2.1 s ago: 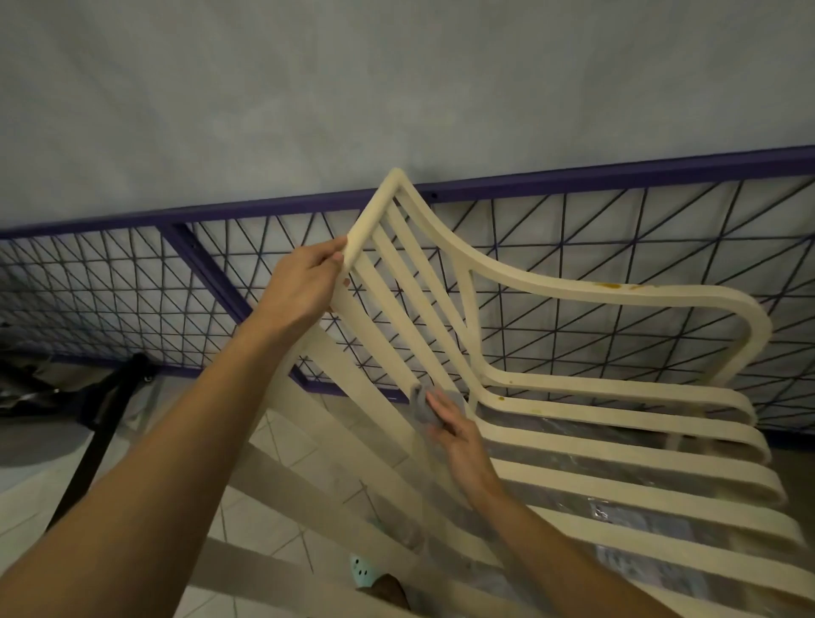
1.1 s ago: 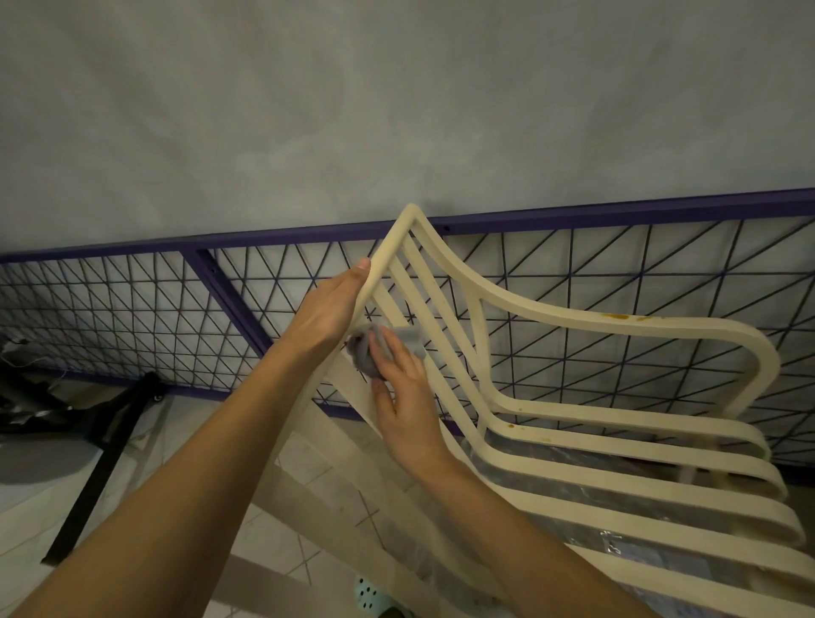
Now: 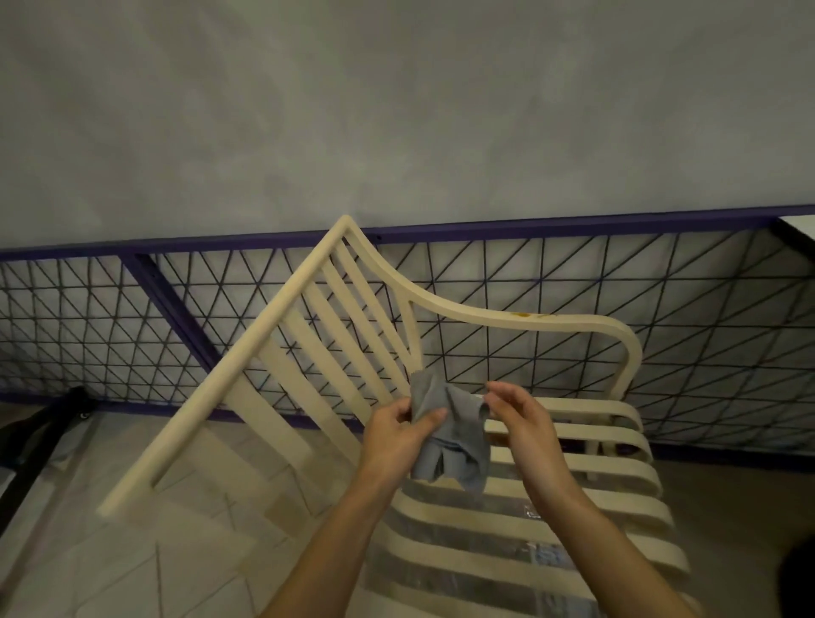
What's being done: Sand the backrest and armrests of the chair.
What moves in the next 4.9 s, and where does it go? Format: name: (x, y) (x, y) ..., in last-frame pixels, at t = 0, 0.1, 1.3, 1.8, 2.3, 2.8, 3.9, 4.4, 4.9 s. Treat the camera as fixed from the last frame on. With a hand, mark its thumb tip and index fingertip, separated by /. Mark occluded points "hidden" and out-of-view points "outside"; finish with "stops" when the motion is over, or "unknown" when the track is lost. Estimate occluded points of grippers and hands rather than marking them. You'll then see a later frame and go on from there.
grey sandpaper sheet: (450, 431) (445, 430) (460, 396) (419, 388) (315, 299) (337, 330) (418, 437) (466, 446) (554, 455)
left hand: (443, 410)/(440, 418) (447, 417)/(444, 419) (455, 371)/(456, 388) (365, 254)/(373, 249) (313, 254)/(320, 262) (324, 291)/(313, 263) (334, 299)/(306, 252) (334, 311)/(324, 258) (332, 312)/(324, 263)
right hand: (491, 395)/(483, 386) (497, 406)/(492, 392) (475, 392)/(488, 348) (436, 362)/(422, 365) (309, 287)/(319, 267) (320, 328)/(345, 305) (403, 446)/(413, 431) (459, 464)/(461, 436) (548, 466)/(553, 441)

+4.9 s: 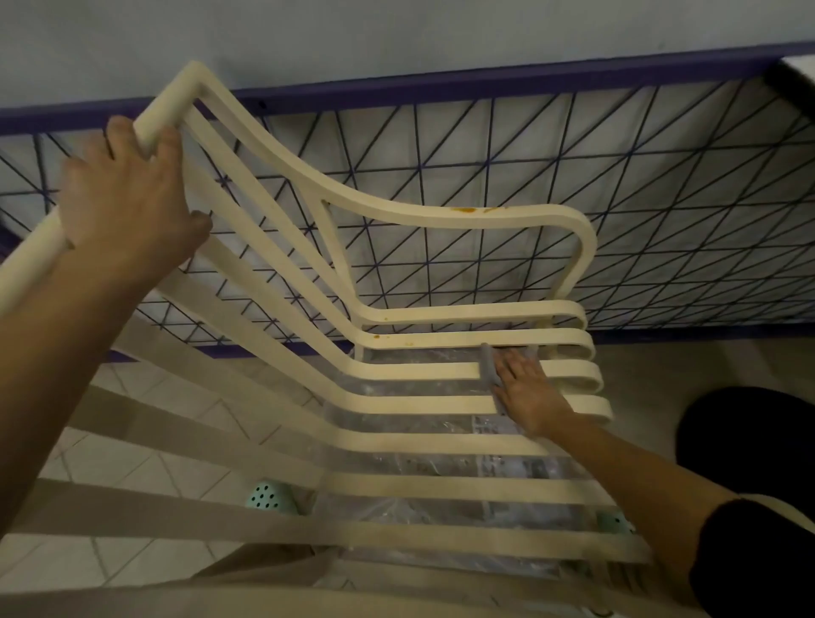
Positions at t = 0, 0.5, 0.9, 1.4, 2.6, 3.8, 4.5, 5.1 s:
grey sandpaper sheet: (500, 366) (594, 374) (518, 375) (443, 322) (180, 161) (212, 198) (282, 256) (223, 205)
left hand: (196, 224)/(159, 143) (197, 234)/(167, 139) (200, 226)/(162, 141) (174, 143)/(140, 108) (144, 108)/(165, 134) (192, 132)/(148, 78) (203, 151)/(150, 83) (194, 145)/(153, 87)
right hand: (495, 379)/(499, 350) (601, 380)/(599, 381) (505, 401)/(500, 363) (455, 305)/(439, 311) (154, 158)/(177, 154) (166, 191)/(192, 156) (252, 261)/(287, 242) (201, 226)/(226, 183)

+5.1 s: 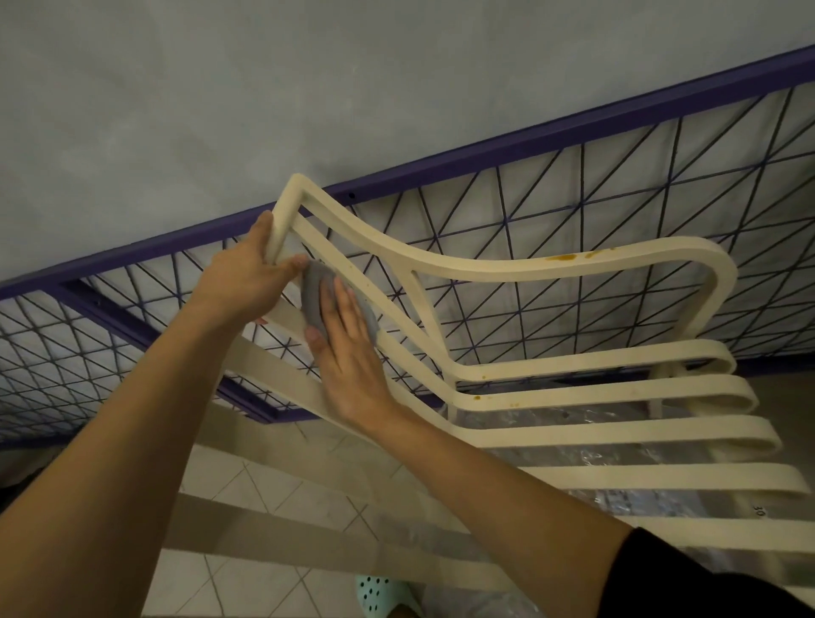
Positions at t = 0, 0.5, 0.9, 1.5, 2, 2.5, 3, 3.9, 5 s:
grey sandpaper sheet: (331, 299) (384, 339) (429, 367) (408, 357) (462, 394) (501, 400) (563, 396) (671, 387) (657, 388)
left hand: (304, 251)/(267, 206) (308, 282)/(269, 211) (312, 282)/(265, 209) (311, 282)/(265, 212) (309, 279)/(261, 209) (311, 287)/(290, 217) (494, 400)/(486, 368) (575, 475)/(547, 430) (563, 470)/(539, 431)
right hand: (314, 323)/(332, 279) (372, 359)/(385, 324) (419, 367)/(427, 368) (403, 374)/(414, 344) (453, 410)/(458, 386) (498, 425)/(487, 391) (558, 419)/(549, 386) (661, 413)/(646, 378) (648, 416)/(635, 379)

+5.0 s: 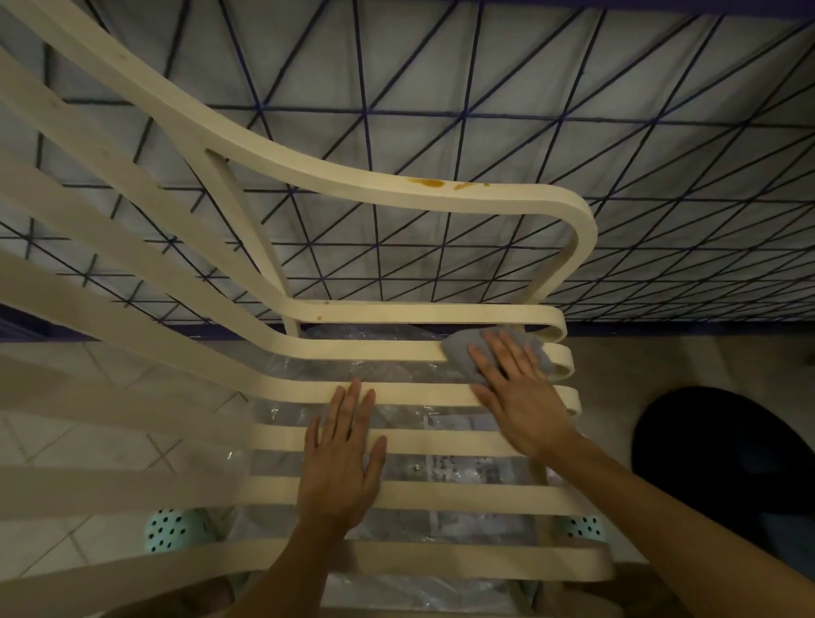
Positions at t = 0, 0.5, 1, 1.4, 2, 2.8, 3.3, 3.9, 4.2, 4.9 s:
grey sandpaper sheet: (494, 353) (526, 353) (415, 351) (446, 355) (533, 298) (386, 315) (430, 315) (521, 313) (493, 313) (319, 311)
left hand: (381, 435)/(366, 389) (380, 435)/(367, 390) (380, 434)/(366, 390) (380, 436)/(366, 391) (380, 435)/(367, 391) (380, 434)/(367, 390) (379, 435)/(366, 390) (379, 433)/(365, 389) (380, 434)/(366, 392) (381, 440)/(371, 416)
right hand: (478, 381)/(476, 341) (494, 374)/(511, 334) (399, 374)/(392, 333) (430, 363)/(413, 347) (542, 311)/(538, 283) (359, 329)/(358, 297) (415, 333)/(405, 304) (523, 331)/(516, 303) (461, 322)/(477, 291) (305, 325)/(294, 297)

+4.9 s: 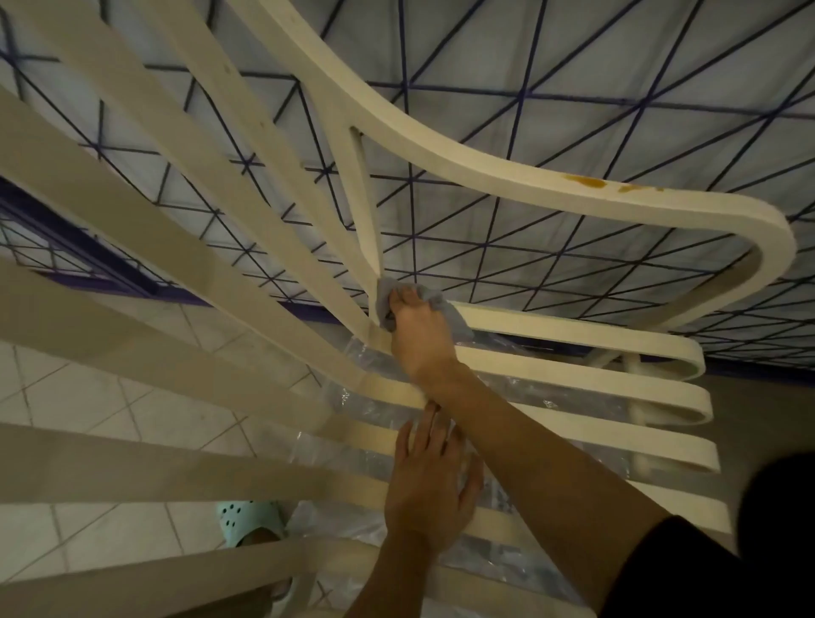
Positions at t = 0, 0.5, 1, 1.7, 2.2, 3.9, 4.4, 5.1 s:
grey sandpaper sheet: (418, 310) (431, 305) (503, 314) (399, 291) (405, 293) (588, 324) (579, 319) (497, 309)
left hand: (476, 462)/(462, 430) (477, 457)/(464, 406) (465, 375)/(469, 348) (442, 346)/(434, 314) stops
right hand: (402, 323)/(393, 291) (440, 305)/(430, 298) (508, 312)/(494, 306) (409, 299)/(408, 295) (412, 294)/(412, 296) (593, 314)/(589, 314) (590, 321)/(583, 316) (506, 307)/(508, 310)

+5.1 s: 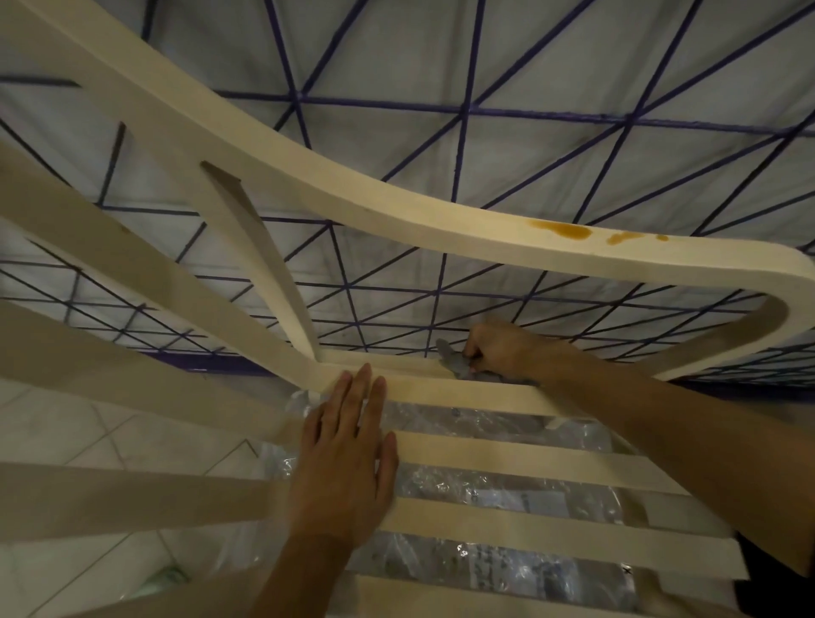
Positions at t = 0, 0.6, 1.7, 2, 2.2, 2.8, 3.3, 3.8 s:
grey sandpaper sheet: (458, 362) (350, 349) (462, 381) (248, 358) hidden hidden outside hidden
left hand: (389, 432)/(377, 382) (390, 435)/(378, 385) (355, 442)/(363, 435) outside/(30, 173) unknown
right hand: (468, 361)/(471, 362) (362, 345)/(371, 354) (471, 368)/(448, 385) (304, 319)/(241, 342) unknown

